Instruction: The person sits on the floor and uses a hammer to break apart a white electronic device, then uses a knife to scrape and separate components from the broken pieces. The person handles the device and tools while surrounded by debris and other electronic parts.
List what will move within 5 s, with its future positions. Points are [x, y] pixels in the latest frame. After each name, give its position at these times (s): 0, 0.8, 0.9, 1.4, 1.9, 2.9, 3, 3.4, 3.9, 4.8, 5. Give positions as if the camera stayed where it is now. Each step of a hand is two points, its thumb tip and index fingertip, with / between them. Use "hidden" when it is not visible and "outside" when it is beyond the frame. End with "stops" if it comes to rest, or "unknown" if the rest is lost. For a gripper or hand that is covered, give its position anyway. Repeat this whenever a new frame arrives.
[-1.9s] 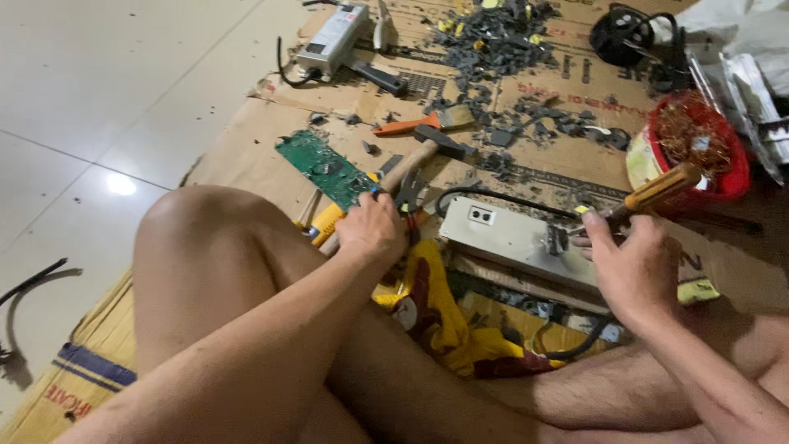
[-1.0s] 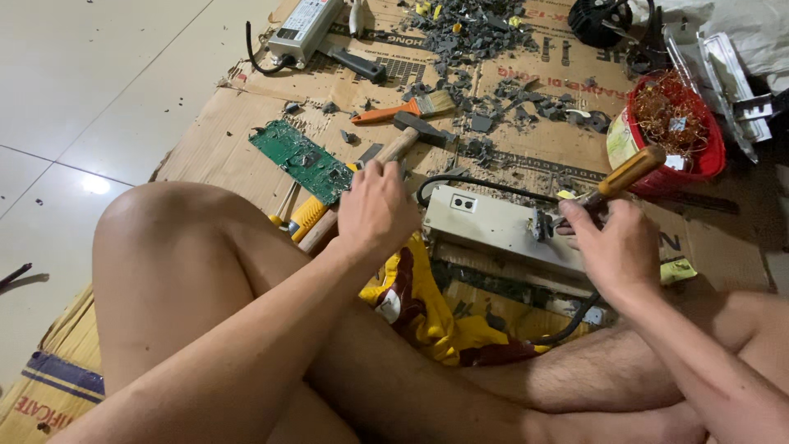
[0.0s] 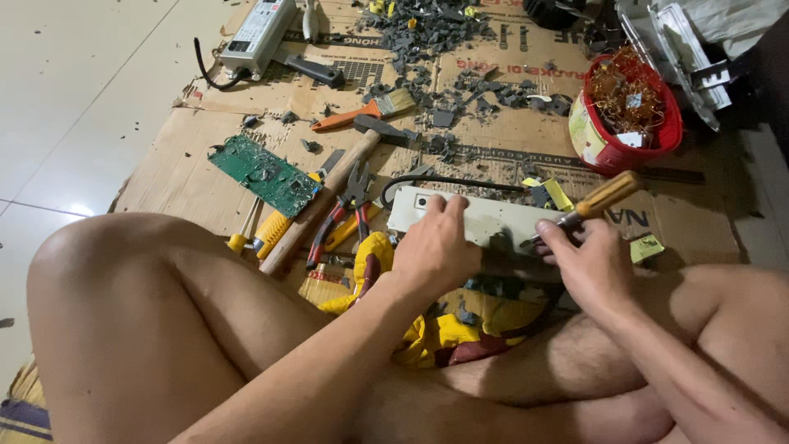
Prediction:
screwdriver with amber handle: [583, 210] [588, 213] [589, 212] [586, 214] [572, 185] [507, 169] [507, 169] [508, 164] [500, 168] [478, 181] [476, 187]
small dark transformer with copper coil: [502, 233] [498, 259] [497, 262] [474, 221] [473, 225] [471, 226] [471, 225] [474, 220] [470, 211] [466, 216] [460, 215]
left hand: [469, 250]/[464, 209] [490, 287]/[496, 268] [496, 270]/[486, 271] [462, 217]/[454, 218] [430, 238]/[426, 243] [465, 237]/[454, 235] [463, 236]/[453, 236] [471, 232]/[458, 233] [469, 228]/[455, 233] [453, 231]/[460, 227] [454, 231]/[460, 228]
right hand: [543, 227]/[553, 236] [547, 228]/[563, 234] [548, 228]/[562, 239] [544, 233]/[558, 245] [531, 200]/[544, 211] [477, 192]/[505, 207] [473, 195]/[499, 210] [476, 187]/[513, 210] [470, 188]/[507, 214] [459, 177]/[482, 200] [458, 188]/[481, 204]

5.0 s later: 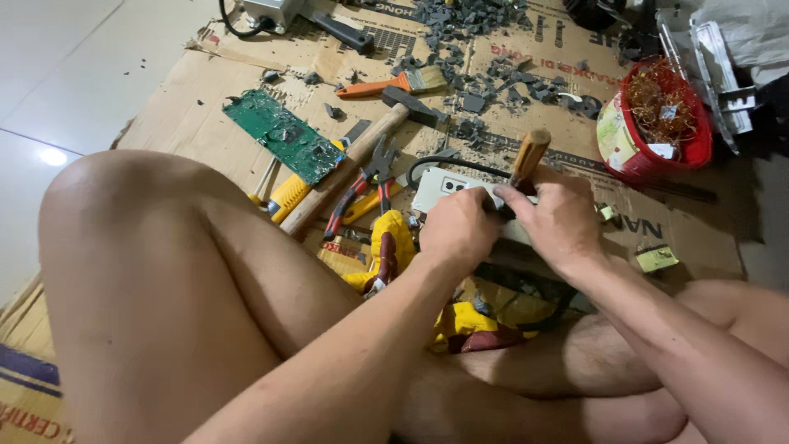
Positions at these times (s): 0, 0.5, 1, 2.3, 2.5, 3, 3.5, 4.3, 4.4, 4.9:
wooden-handled hammer: [355, 155] [355, 155] [355, 155] [355, 155] [355, 155] [355, 155] [362, 148] [388, 129] [419, 106] [645, 105]
screwdriver with amber handle: [520, 175] [532, 177] [654, 150] [677, 207] [645, 203] [625, 204] [659, 200] stops
small dark transformer with copper coil: [496, 202] [514, 210] [514, 210] [484, 194] [488, 197] [525, 220] [520, 219] [537, 203] stops
left hand: [489, 218]/[493, 216] [381, 191]/[361, 182] [363, 191]/[349, 173] [482, 208]/[467, 207] [485, 209]/[471, 187] [517, 236]/[492, 212] [365, 191]/[351, 181] [388, 167]/[378, 156] [416, 161]/[399, 167] [652, 172]/[581, 198]
right hand: [501, 174]/[520, 194] [490, 200]/[517, 205] [565, 167]/[587, 176] [563, 231]/[571, 247] [573, 230]/[575, 241] [598, 228]/[602, 238] [498, 231]/[526, 211] [544, 243]/[567, 211] [548, 242]/[569, 215] [586, 247]/[581, 217]

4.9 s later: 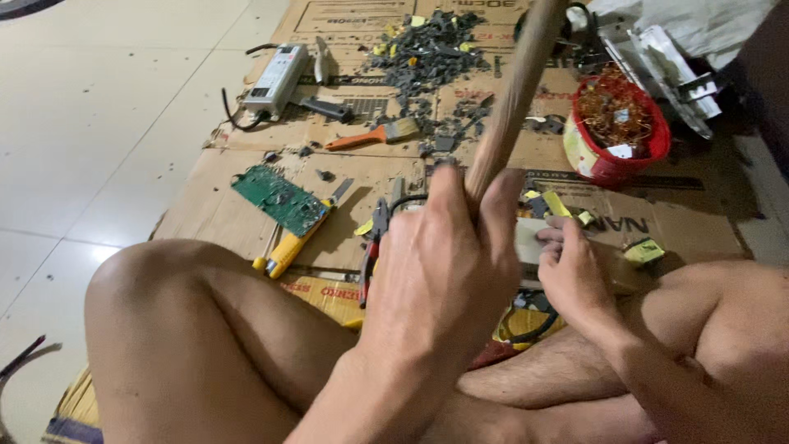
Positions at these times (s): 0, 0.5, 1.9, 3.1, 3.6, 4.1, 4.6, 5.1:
wooden-handled hammer: [498, 136] [469, 226] [469, 229] [496, 262] [501, 266] [524, 158] [516, 190] [501, 239]
small dark transformer with copper coil: [495, 219] [495, 219] [512, 241] [519, 234] stops
left hand: [510, 184]/[479, 212] [467, 264]/[459, 303] [467, 266]/[454, 298] [495, 302]/[470, 334] [492, 326]/[466, 347] [525, 223]/[493, 270] [513, 248]/[489, 295] [500, 282]/[477, 320]
right hand: [557, 251]/[548, 225] [561, 237]/[551, 227] [502, 244]/[526, 243] [571, 257]/[578, 230] [566, 253]/[567, 234] [561, 253]/[567, 221] [561, 255]/[567, 222] [561, 255]/[562, 235]

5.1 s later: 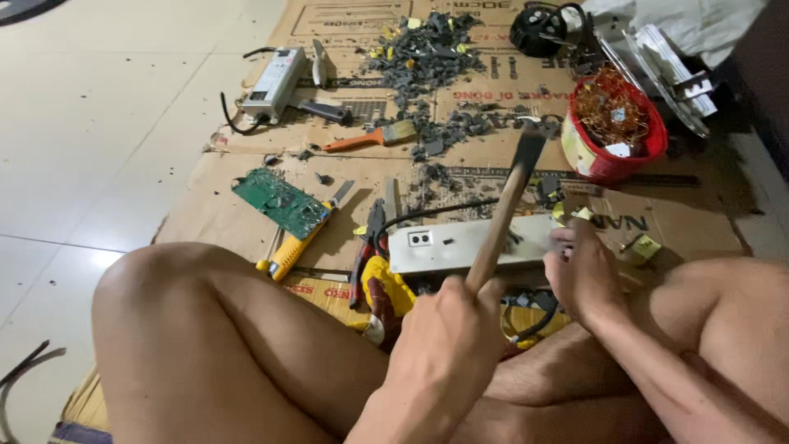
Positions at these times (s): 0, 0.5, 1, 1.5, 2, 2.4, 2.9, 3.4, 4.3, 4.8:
wooden-handled hammer: [494, 241] [473, 270] [460, 261] [476, 267] [461, 273] [498, 230] [490, 258] [493, 267] [456, 208] [463, 225]
small dark transformer with copper coil: [512, 235] [512, 235] [493, 234] [511, 241] [506, 242] [523, 243] [521, 248] [528, 242] [498, 239] [515, 231]
left hand: [495, 283]/[474, 321] [473, 313]/[451, 333] [464, 300]/[456, 331] [471, 317]/[452, 343] [461, 319]/[443, 350] [493, 274]/[470, 312] [489, 296]/[473, 337] [492, 310]/[468, 335] [459, 234]/[449, 276] [461, 266]/[448, 304]
right hand: [555, 254]/[556, 234] [553, 256]/[563, 240] [490, 239]/[523, 249] [524, 251]/[543, 249] [507, 247]/[529, 248] [511, 249]/[526, 241] [505, 263]/[527, 250] [511, 256]/[541, 246] [505, 262]/[523, 213] [523, 232]/[540, 248]

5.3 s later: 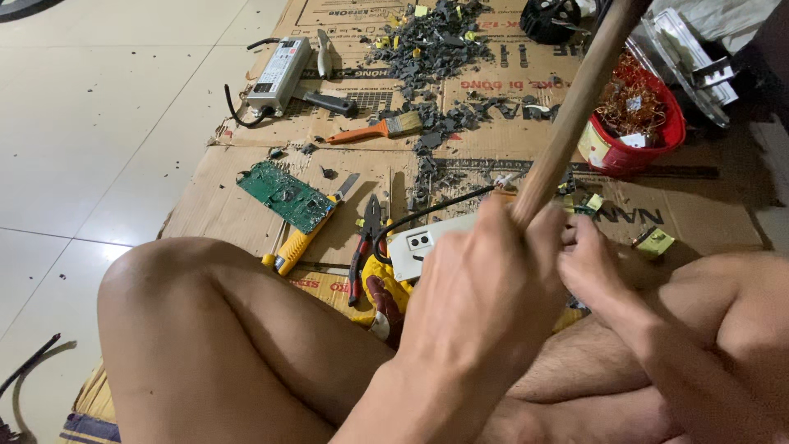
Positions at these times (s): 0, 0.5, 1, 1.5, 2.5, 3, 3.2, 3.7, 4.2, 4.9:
wooden-handled hammer: [561, 142] [512, 255] [507, 252] [446, 203] [400, 229] stops
small dark transformer with copper coil: [528, 225] [532, 226] [534, 227] [537, 227] [524, 255] [521, 253] [519, 252] [516, 257] [519, 256] [512, 267]
left hand: [556, 208]/[517, 252] [507, 296]/[485, 335] [503, 288]/[485, 321] [462, 239]/[436, 263] [525, 270]/[521, 282] [517, 269]/[521, 267] [512, 270]/[514, 271] [520, 249]/[509, 255] [519, 275]/[506, 274] [509, 281]/[509, 281]
right hand: [534, 243]/[552, 235] [577, 242]/[554, 257] [568, 242]/[582, 235] [518, 246]/[540, 217] [531, 247]/[515, 249] [526, 245]/[514, 251] [528, 246]/[524, 250] [512, 255]/[505, 242] [523, 236]/[536, 244] [516, 249]/[517, 272]

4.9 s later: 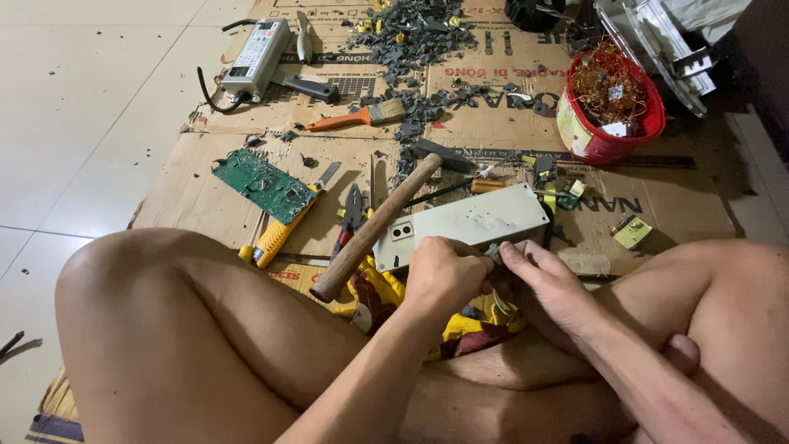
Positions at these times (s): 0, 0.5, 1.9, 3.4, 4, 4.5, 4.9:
wooden-handled hammer: [382, 218] [382, 218] [382, 218] [420, 230] [454, 234] [454, 238] [452, 240]
small dark transformer with copper coil: [496, 255] [494, 257] [484, 256] [494, 209] [501, 197] [506, 201] [505, 204]
long white power supply case: [461, 223] [461, 223] [461, 223] [450, 224] [456, 201] stops
left hand: [492, 269]/[492, 270] [487, 261]/[480, 260] [477, 259]/[478, 268] [442, 256]/[437, 289] [461, 266]/[448, 292] [460, 257]/[454, 291] [457, 265]/[445, 293]
right hand: [500, 238]/[500, 261] [516, 247]/[516, 263] [478, 247]/[474, 247] [505, 241]/[496, 198] [528, 252]/[566, 195] [516, 208]/[524, 199] [514, 217]/[527, 199]

